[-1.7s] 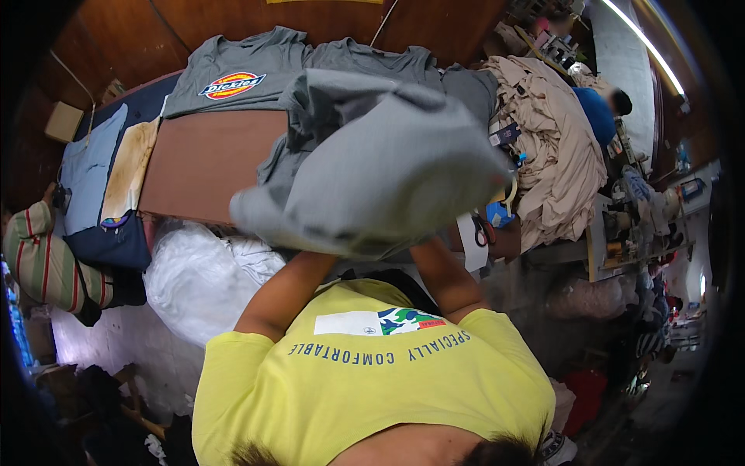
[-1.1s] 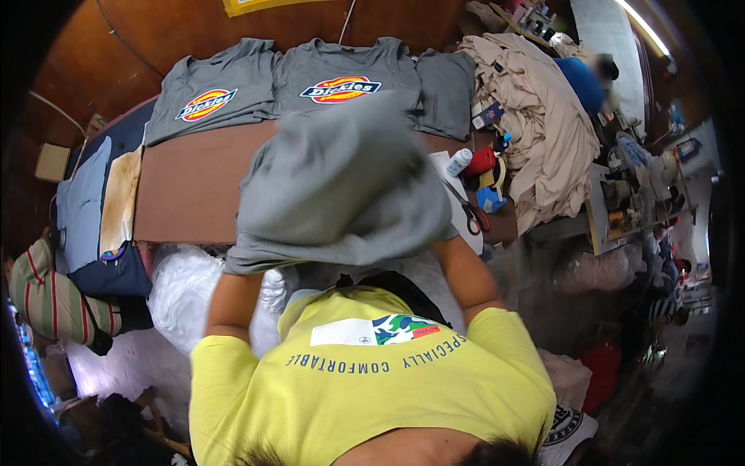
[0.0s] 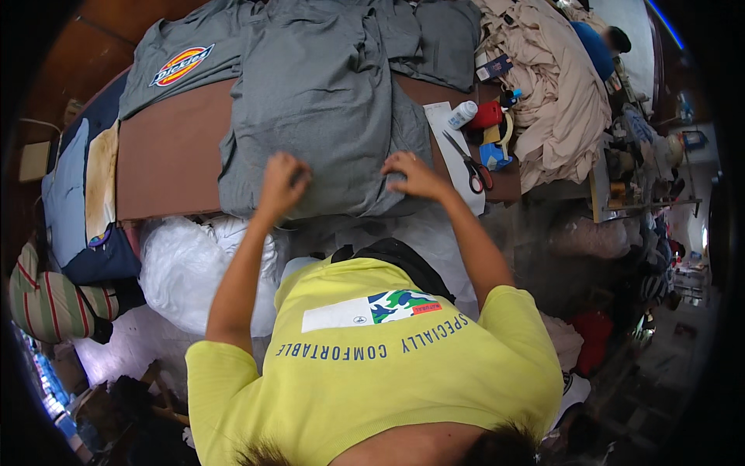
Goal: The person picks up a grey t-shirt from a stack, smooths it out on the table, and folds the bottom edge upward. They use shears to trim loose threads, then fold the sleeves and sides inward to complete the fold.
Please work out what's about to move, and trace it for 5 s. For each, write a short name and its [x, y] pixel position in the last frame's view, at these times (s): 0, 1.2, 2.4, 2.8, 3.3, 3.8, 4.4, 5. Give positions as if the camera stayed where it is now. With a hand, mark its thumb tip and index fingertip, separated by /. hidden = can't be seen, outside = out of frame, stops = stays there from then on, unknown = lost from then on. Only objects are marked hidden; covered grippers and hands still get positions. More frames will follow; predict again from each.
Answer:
grey Dickies t-shirt: [320, 105] [312, 56] hidden [320, 102] [322, 120] [315, 129] [324, 122] [327, 171]
left hand: [301, 168]/[297, 157] outside unknown
right hand: [394, 169]/[390, 157] [459, 100]/[460, 87] unknown

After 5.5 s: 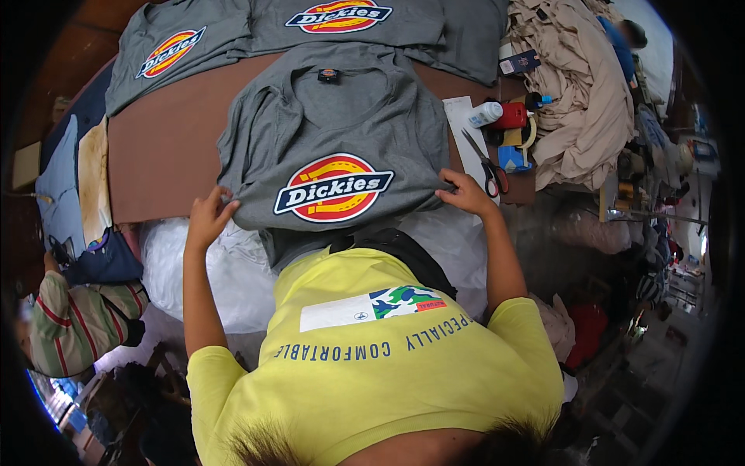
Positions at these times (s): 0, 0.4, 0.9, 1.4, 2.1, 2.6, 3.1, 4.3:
grey Dickies t-shirt: [338, 169] [339, 170] [335, 173] [353, 184] [355, 205] [351, 165] stops
left hand: [238, 203]/[231, 197] [275, 227]/[260, 200] [225, 197]/[222, 192] [270, 190]/[287, 183] [175, 168]/[204, 147] [247, 111]/[249, 116] [348, 146]/[348, 119] [286, 116]/[274, 104]
right hand: [437, 198]/[439, 185] [446, 193]/[456, 181] [443, 160]/[442, 157] [440, 156]/[419, 158] [543, 148]/[507, 136] [438, 98]/[429, 101] [366, 138]/[361, 117] [407, 92]/[415, 90]

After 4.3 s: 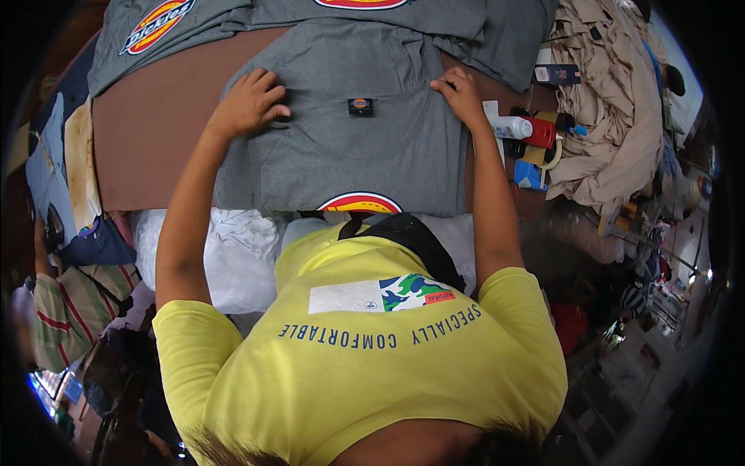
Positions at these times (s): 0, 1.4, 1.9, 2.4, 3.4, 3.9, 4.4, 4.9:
grey Dickies t-shirt: [359, 157] [340, 158] [340, 172] [354, 167] [360, 161] [379, 158] [396, 172] [393, 178]
left hand: [289, 105]/[276, 88] [258, 204]/[244, 201] [286, 217]/[275, 212] [306, 257]/[311, 243] [232, 219]/[229, 213] [435, 95]/[423, 96] [445, 48]/[466, 85] [390, 37]/[431, 66]
right hand: [431, 85]/[438, 83] [265, 87]/[268, 68] [349, 81]/[339, 81] [392, 99]/[384, 99] [297, 121]/[290, 93] [441, 221]/[450, 212] [428, 214]/[443, 207] [432, 234]/[441, 230]

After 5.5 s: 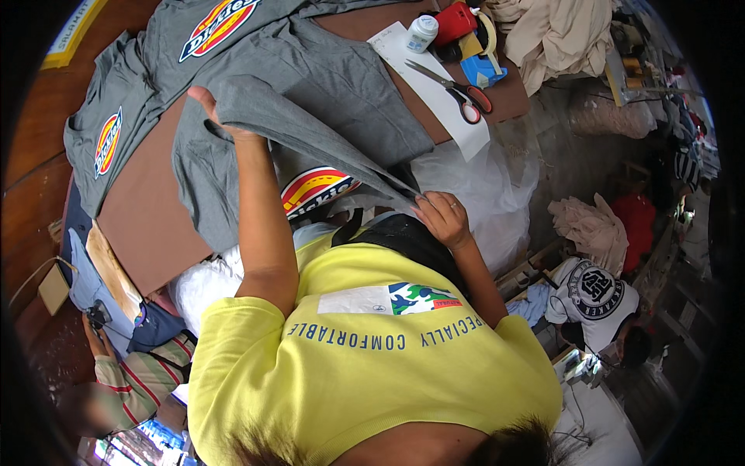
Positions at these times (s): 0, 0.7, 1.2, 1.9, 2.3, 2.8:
grey Dickies t-shirt: [309, 151] [316, 139] [298, 144] [286, 256] [299, 143] [296, 154]
left hand: [188, 97]/[225, 69] [238, 79]/[244, 79] [192, 159]/[194, 167] [178, 341]/[178, 319] [177, 125]/[194, 118] [252, 249]/[238, 244]
right hand: [416, 208]/[422, 200] [424, 129]/[423, 122] [337, 42]/[333, 55] [572, 142]/[497, 128] [350, 14]/[333, 35] [438, 167]/[434, 148]

